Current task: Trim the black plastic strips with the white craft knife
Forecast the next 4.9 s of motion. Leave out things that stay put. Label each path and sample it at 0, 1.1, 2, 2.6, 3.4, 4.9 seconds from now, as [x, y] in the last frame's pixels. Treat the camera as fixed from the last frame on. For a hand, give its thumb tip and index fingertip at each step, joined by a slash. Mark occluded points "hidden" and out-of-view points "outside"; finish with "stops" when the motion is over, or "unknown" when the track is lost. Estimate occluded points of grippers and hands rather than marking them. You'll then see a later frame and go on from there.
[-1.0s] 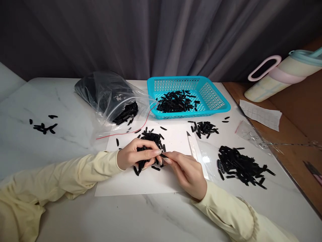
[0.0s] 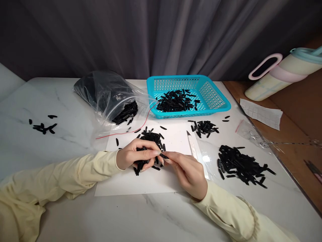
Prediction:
black plastic strip: [164, 156] [165, 154] [164, 153] [164, 151] [162, 151] [159, 149]
left hand: [158, 152]/[161, 161] [160, 152]/[160, 157] [159, 151]/[159, 154] [160, 152]/[161, 152] [158, 153]/[161, 150] [159, 145]/[151, 155]
right hand: [170, 159]/[161, 158] [171, 158]/[163, 154] [169, 158]/[164, 152] [170, 157]/[165, 151] [171, 157]/[164, 153] [193, 150]/[193, 138]

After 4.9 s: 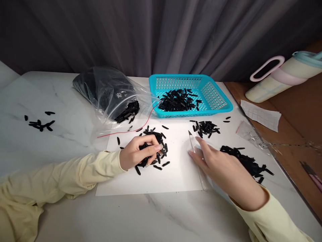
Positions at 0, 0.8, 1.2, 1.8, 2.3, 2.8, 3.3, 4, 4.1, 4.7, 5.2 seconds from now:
white craft knife: [196, 152] [235, 148] [232, 156] [218, 135] [210, 138] [208, 136] [194, 137] [190, 138] [190, 138] [187, 140] [207, 137]
black plastic strip: [163, 149] [162, 150] [162, 152] [163, 153] [164, 156] [164, 156] [163, 158] [163, 159] [163, 159] [163, 159] [164, 156]
left hand: [163, 145]/[155, 155] [162, 147]/[156, 156] [162, 147]/[156, 156] [162, 148]/[156, 156] [162, 149]/[157, 158] [162, 150]/[157, 158] [163, 151]/[158, 160] [165, 150]/[159, 160] [164, 151]/[159, 160] [163, 153]/[159, 161] [163, 149]/[158, 157]
right hand: [196, 150]/[195, 139] [204, 146]/[204, 156] [192, 161]/[191, 165] [174, 150]/[181, 155] [170, 151]/[173, 155] [170, 151]/[172, 155] [170, 153]/[174, 154] [171, 153]/[174, 154] [171, 153]/[174, 154] [170, 156]/[172, 156] [173, 152]/[176, 154]

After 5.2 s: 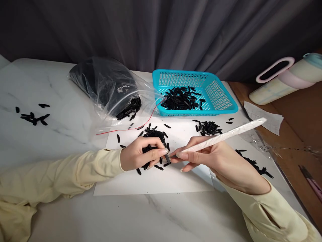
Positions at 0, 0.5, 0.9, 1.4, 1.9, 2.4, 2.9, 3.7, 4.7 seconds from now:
white craft knife: [216, 140] [209, 141] [220, 145] [231, 182] [226, 186] [195, 194] [178, 203] [246, 172] [215, 200]
handful of black plastic strips: [148, 152] [150, 150] [150, 151] [146, 148] [146, 148] [146, 147] [151, 150] hidden [166, 143]
black plastic strip: [167, 157] [166, 153] [167, 152] [166, 143] [165, 143] [164, 142] [164, 141] hidden hidden
left hand: [167, 150]/[161, 158] [167, 148]/[164, 154] [166, 147]/[166, 155] [164, 138]/[165, 149] [165, 139]/[163, 150] [166, 136]/[157, 150] [166, 135]/[155, 151] [196, 86]/[190, 96] [183, 136]/[181, 143]
right hand: [179, 154]/[181, 156] [175, 155]/[177, 157] [174, 153]/[175, 158] [178, 156]/[173, 158] [178, 156]/[170, 156] [179, 163]/[165, 154] [171, 162]/[165, 162] [203, 145]/[198, 143] [173, 149]/[180, 151]

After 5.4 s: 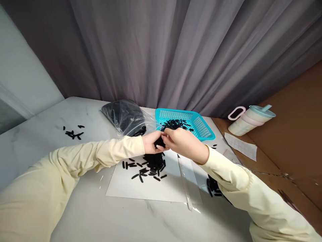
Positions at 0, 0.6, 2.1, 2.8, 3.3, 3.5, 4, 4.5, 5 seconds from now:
handful of black plastic strips: [158, 154] [154, 151] [156, 162] stops
right hand: [165, 137]/[166, 140] [167, 163]/[169, 167] [172, 165]/[173, 171] [173, 166]/[176, 172] [173, 165]/[176, 172] [173, 165]/[176, 172] [173, 165]/[176, 172] stops

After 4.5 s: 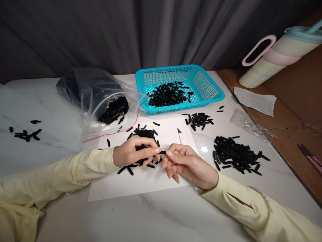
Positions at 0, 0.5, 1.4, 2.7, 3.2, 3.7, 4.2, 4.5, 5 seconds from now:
handful of black plastic strips: [142, 152] [142, 151] [142, 152] [142, 152] [143, 153] [142, 153] [142, 155] [140, 155] [143, 160]
black plastic strip: [163, 153] [162, 152] [161, 150] [164, 150] [164, 151] [166, 147] hidden hidden hidden
left hand: [160, 149]/[157, 159] [159, 148]/[158, 158] [160, 145]/[158, 157] [161, 150]/[160, 156] [160, 153]/[159, 156] [162, 150]/[159, 158] [157, 139]/[157, 155] [155, 140]/[150, 154] [162, 147]/[158, 161]
right hand: [167, 152]/[170, 161] [167, 153]/[168, 160] [167, 150]/[171, 158] [168, 150]/[168, 158] [168, 154]/[168, 157] [172, 149]/[172, 152] [156, 129]/[154, 129] [151, 151]/[146, 153] [160, 153]/[167, 155]

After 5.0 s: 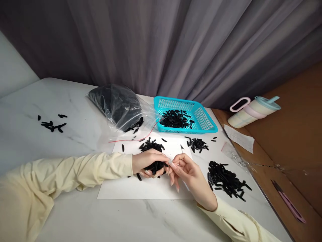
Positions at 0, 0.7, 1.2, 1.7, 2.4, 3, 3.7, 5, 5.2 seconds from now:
handful of black plastic strips: [155, 167] [155, 174] stops
black plastic strip: [168, 164] [169, 173] stops
left hand: [173, 159]/[168, 170] [175, 164]/[165, 176] [175, 167]/[164, 179] stops
right hand: [172, 162]/[175, 166] [170, 173]/[172, 186] [172, 174]/[169, 183] [172, 175]/[168, 182] [171, 175]/[167, 175] [171, 177]/[167, 175] stops

